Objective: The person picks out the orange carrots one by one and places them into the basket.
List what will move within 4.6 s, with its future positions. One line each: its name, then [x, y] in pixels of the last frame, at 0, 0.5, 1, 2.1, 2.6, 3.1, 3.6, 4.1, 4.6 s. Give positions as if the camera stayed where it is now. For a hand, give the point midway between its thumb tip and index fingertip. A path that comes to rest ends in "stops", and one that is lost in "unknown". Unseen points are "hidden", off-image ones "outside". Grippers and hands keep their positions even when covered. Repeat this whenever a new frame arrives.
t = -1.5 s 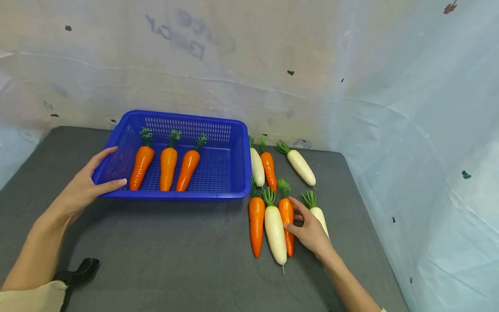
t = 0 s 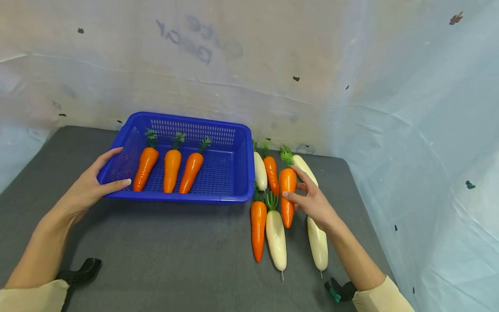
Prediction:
orange toy carrot: [288, 194] [274, 173] [253, 165] [219, 160] [211, 165] [206, 169] stops
right hand: [284, 180] [271, 158] [249, 150] [212, 152] [204, 157] [200, 161] [199, 160] [204, 151] [217, 141]

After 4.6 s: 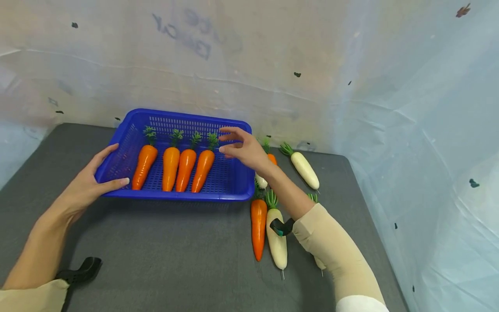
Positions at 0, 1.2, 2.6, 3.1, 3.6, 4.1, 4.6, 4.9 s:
orange toy carrot: [272, 166] [272, 166] [273, 172] [277, 170] [280, 167] [283, 159] [273, 152] [261, 149]
right hand: [216, 139] [269, 152] [266, 165] [270, 161] [275, 156] [278, 147] [267, 140] [255, 136]

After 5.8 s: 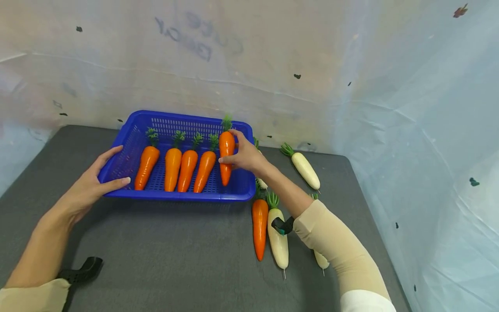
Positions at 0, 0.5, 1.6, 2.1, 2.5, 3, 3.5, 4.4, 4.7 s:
orange toy carrot: [226, 156] [218, 161] [212, 168] stops
right hand: [220, 144] [212, 150] [207, 159] [209, 153] [215, 149] [230, 158] [251, 179] [251, 209] [245, 217]

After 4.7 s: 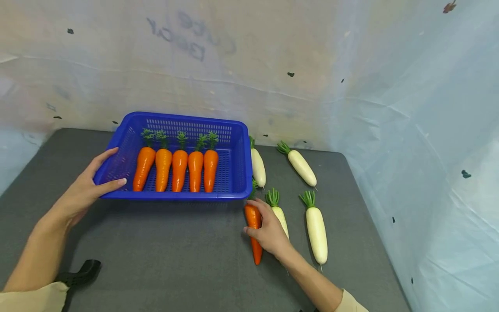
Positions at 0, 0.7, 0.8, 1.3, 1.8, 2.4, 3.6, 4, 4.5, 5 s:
long orange toy carrot: [254, 231] [253, 227] [253, 223] [261, 208] [265, 186] [248, 168] [219, 159] [217, 160] [218, 162] [222, 166]
right hand: [242, 216] [245, 211] [247, 207] [256, 193] [256, 170] [237, 153] [210, 146] [208, 149] [210, 152] [212, 151]

